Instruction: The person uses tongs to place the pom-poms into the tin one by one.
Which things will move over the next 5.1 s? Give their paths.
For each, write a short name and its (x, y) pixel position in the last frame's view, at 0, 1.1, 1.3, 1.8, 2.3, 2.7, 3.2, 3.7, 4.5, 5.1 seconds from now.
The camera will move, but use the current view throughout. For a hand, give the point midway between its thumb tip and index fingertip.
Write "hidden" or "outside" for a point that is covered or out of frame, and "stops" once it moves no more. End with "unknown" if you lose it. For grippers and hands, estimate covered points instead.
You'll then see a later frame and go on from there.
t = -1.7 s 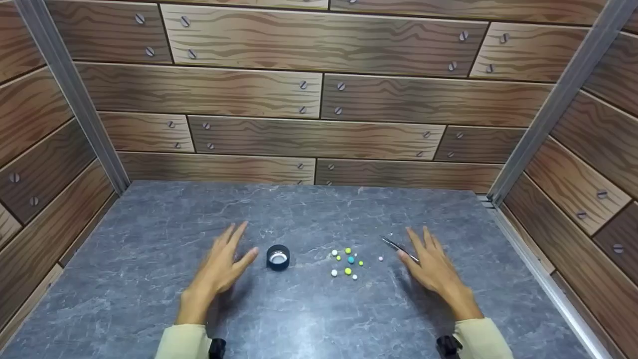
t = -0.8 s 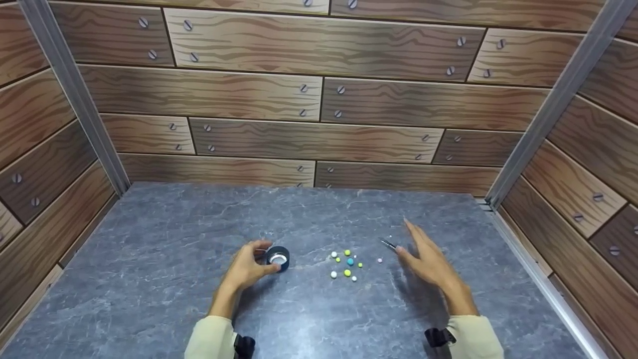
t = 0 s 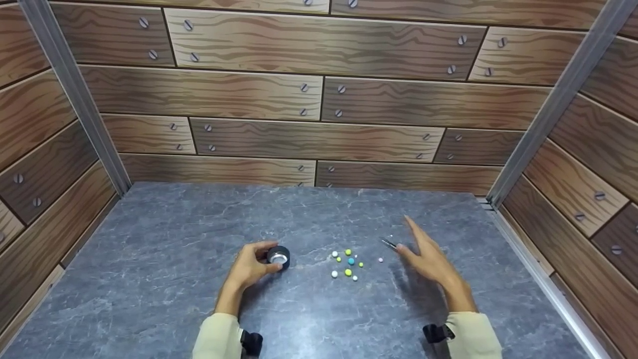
small metal tongs: (390, 244) (393, 245) (393, 246) (391, 242) (390, 242) (386, 240) (381, 243) (371, 248) (368, 253) (355, 262)
right hand: (409, 234) (406, 250) (406, 250) (404, 250) (403, 251) (397, 249) (389, 247) (379, 253) (375, 258) (361, 265)

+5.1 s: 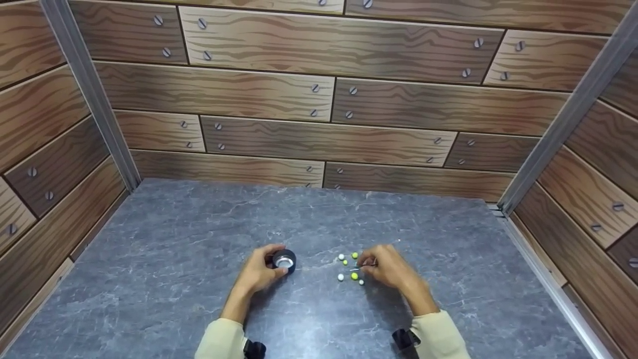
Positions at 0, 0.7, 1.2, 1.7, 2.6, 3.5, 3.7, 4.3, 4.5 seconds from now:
small metal tongs: (363, 266) (358, 272) (358, 272) (358, 272) (357, 271) (350, 265) (345, 263) (329, 255) (322, 253)
white pom-pom: (340, 277) (340, 277) (340, 277) (340, 277) (340, 275) (332, 269) (328, 265) (312, 260) (304, 257)
right hand: (368, 269) (364, 276) (365, 275) (367, 276) (366, 275) (359, 269) (355, 266) (339, 260) (331, 258)

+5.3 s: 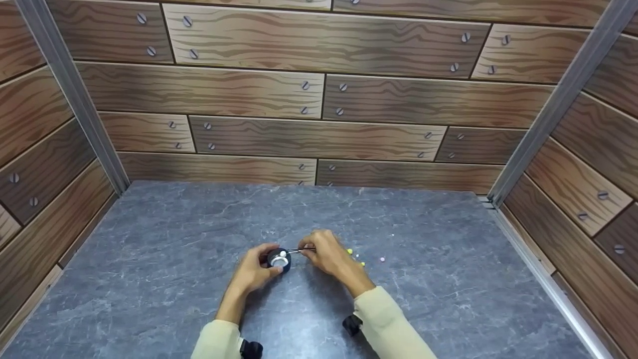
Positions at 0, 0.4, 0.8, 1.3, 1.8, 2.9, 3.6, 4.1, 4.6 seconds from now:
small metal tongs: (300, 250) (296, 252) (294, 251) (296, 252) (299, 255) (326, 248) (349, 249) (359, 251) (369, 255)
right hand: (310, 253) (305, 255) (304, 254) (306, 255) (309, 256) (332, 250) (355, 252) (365, 255) (377, 258)

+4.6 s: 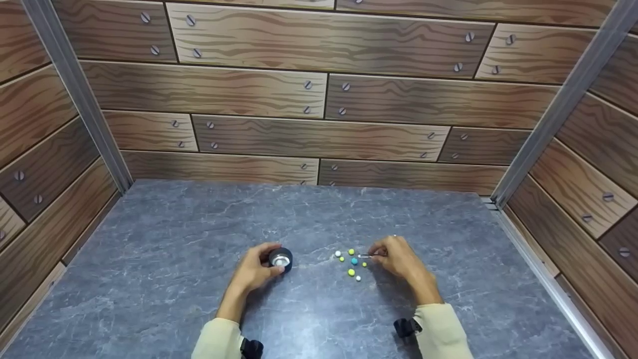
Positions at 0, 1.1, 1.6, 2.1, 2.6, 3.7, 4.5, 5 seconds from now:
small metal tongs: (371, 255) (372, 258) (371, 257) (370, 255) (366, 254) (340, 252) (308, 251) (307, 252)
blue pom-pom: (354, 260) (354, 260) (353, 261) (352, 259) (347, 258) (321, 255) (289, 255) (284, 263)
right hand: (379, 259) (378, 261) (379, 261) (378, 258) (375, 257) (349, 254) (318, 253) (316, 255)

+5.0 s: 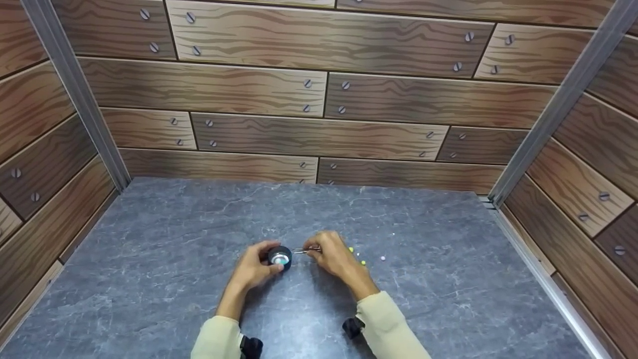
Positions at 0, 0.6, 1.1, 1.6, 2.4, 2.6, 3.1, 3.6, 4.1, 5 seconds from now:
small metal tongs: (306, 250) (327, 246) (350, 249) (367, 256) (369, 263) (369, 263) (368, 265) (368, 265) stops
right hand: (316, 253) (336, 248) (356, 252) (370, 261) (375, 267) (375, 267) (375, 269) (375, 269) (376, 267) (373, 264)

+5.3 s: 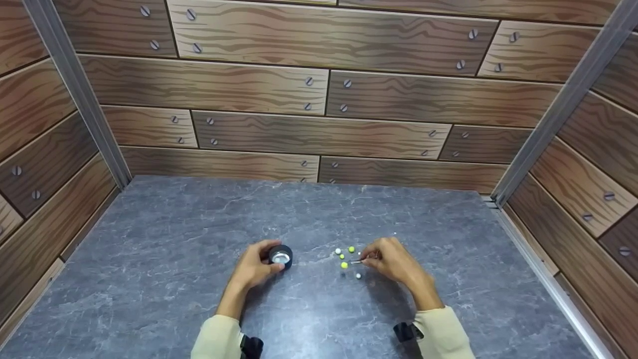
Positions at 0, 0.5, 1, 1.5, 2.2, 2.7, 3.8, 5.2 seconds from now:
small metal tongs: (362, 260) (354, 259) (330, 251) (309, 248) (309, 247) (343, 245) (367, 245) (362, 243)
large yellow pom-pom: (344, 265) (336, 264) (312, 255) (290, 253) (281, 259) stops
right hand: (369, 263) (362, 261) (338, 254) (318, 251) (318, 249) (348, 248) (377, 250) (373, 248)

